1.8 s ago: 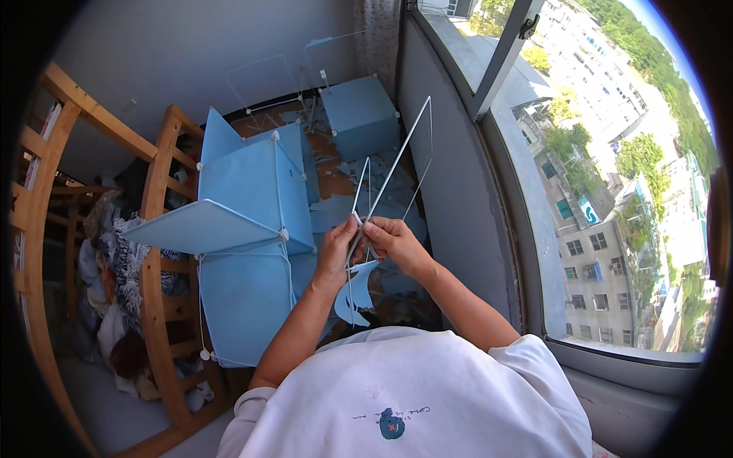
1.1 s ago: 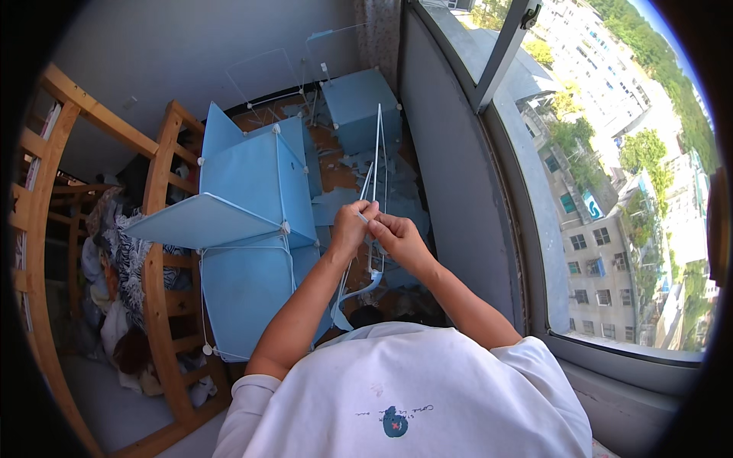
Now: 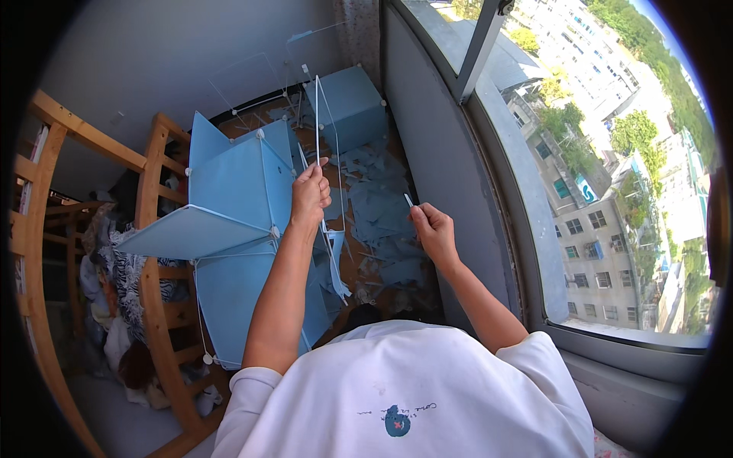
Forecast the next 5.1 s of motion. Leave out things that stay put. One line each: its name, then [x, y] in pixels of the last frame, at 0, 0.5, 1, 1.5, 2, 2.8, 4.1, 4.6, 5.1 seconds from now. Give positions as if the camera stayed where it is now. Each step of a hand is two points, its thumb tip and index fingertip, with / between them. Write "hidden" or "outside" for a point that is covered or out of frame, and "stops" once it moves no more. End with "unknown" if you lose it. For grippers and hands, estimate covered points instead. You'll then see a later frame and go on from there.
white wire frame: [324, 183] [346, 183] [357, 195] [377, 199] [372, 201] [371, 197] [370, 183] [344, 208] [341, 219]
torn blue plastic sheet: [337, 263] [365, 288] [358, 294] [358, 299] [355, 300] [369, 295] [351, 290] [342, 291] [351, 266]
left hand: [316, 166]/[326, 161] [316, 170]/[329, 164] [331, 196]/[343, 194] [332, 203]/[348, 202] [318, 192]/[332, 192] [313, 175]/[324, 175] [305, 175]/[322, 171] [281, 176]/[301, 175] [288, 167]/[298, 161]
right hand: [411, 212]/[409, 220] [341, 253]/[348, 243] [345, 260]/[342, 256] [337, 250]/[329, 265] [340, 243]/[339, 249] [343, 236]/[343, 236] [336, 236]/[337, 240] [323, 231]/[326, 235] [332, 213]/[337, 215]

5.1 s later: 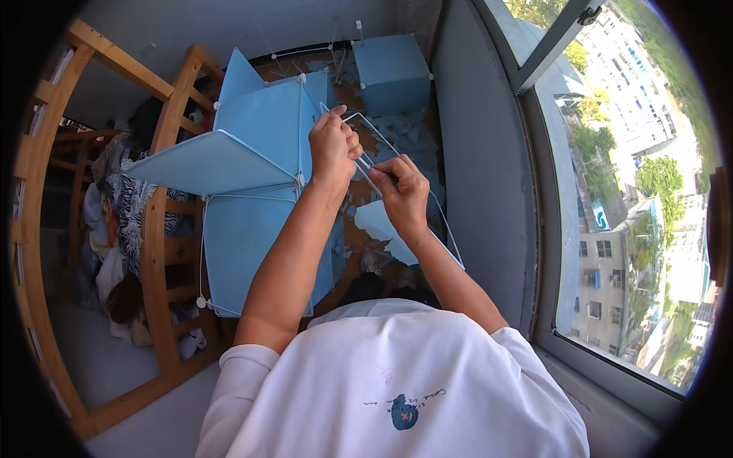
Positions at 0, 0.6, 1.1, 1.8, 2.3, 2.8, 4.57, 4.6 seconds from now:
white wire frame: [384, 177] [377, 177] [394, 191] [398, 196] [388, 184] [398, 169] [396, 178] [398, 177]
torn blue plastic sheet: [385, 229] [391, 240] [386, 232] [393, 240] [414, 269] [426, 257] [421, 202] [422, 201]
left hand: [337, 111]/[349, 108] [368, 114]/[365, 101] [358, 108]/[370, 105] [369, 119]/[377, 125] [364, 124]/[377, 137] [390, 111]/[407, 119] [395, 135]/[398, 124] [394, 141]/[397, 131]
right hand: [376, 169]/[381, 172] [398, 170]/[383, 164] [377, 197]/[378, 174] [389, 216]/[390, 206] [397, 214]/[399, 214] [406, 194]/[403, 204] [421, 121]/[409, 130] [424, 120]/[413, 129]

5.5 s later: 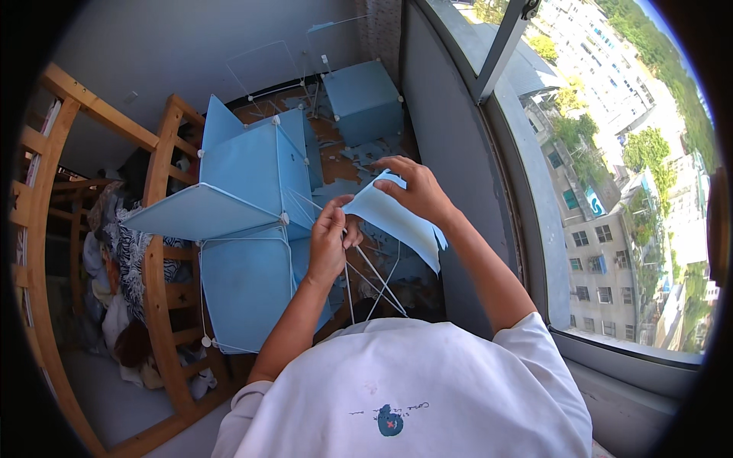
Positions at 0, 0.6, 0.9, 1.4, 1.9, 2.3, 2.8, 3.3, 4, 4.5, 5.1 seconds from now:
white wire frame: [362, 246] [348, 234] [348, 233] [355, 235] [355, 218] [378, 227] [377, 208] [357, 232] [360, 203] [357, 197] [357, 197]
torn blue plastic sheet: [399, 220] [367, 191] [383, 193] [417, 206] [434, 191] [418, 180] [388, 184] [398, 221] [384, 260] stops
left hand: [337, 207]/[354, 199] [340, 204]/[356, 190] [344, 206]/[360, 192] [342, 201]/[348, 204] [348, 204]/[356, 208] [356, 210]/[373, 217] [334, 223]/[351, 219] [330, 250]/[340, 251] [364, 195]/[365, 191] [360, 198]/[363, 201] [367, 201]/[364, 197]
right hand: [376, 188]/[378, 165] [365, 229]/[363, 208] [369, 216]/[369, 207] [364, 198]/[369, 198] [397, 168]/[403, 173] [380, 186]/[388, 190] [409, 175]/[416, 168] [408, 158]/[405, 160] [372, 193]/[373, 184] [372, 194]/[363, 177] [374, 195]/[368, 188]

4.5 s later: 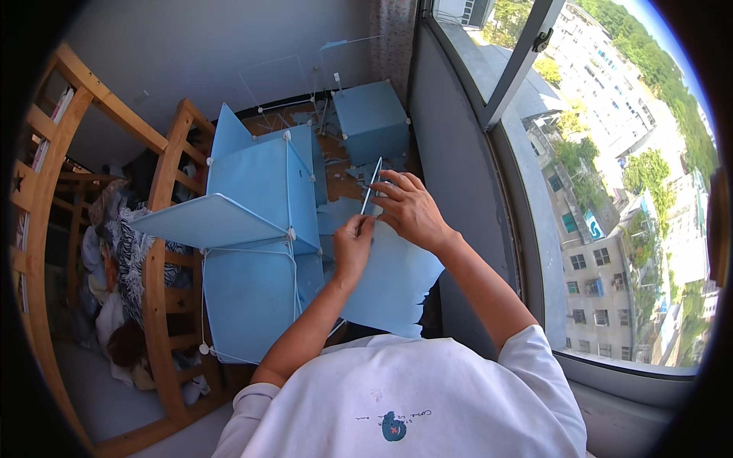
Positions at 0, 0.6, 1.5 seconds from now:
right hand: [382, 216]/[374, 199] [384, 217]/[379, 210] [395, 201]/[397, 188]

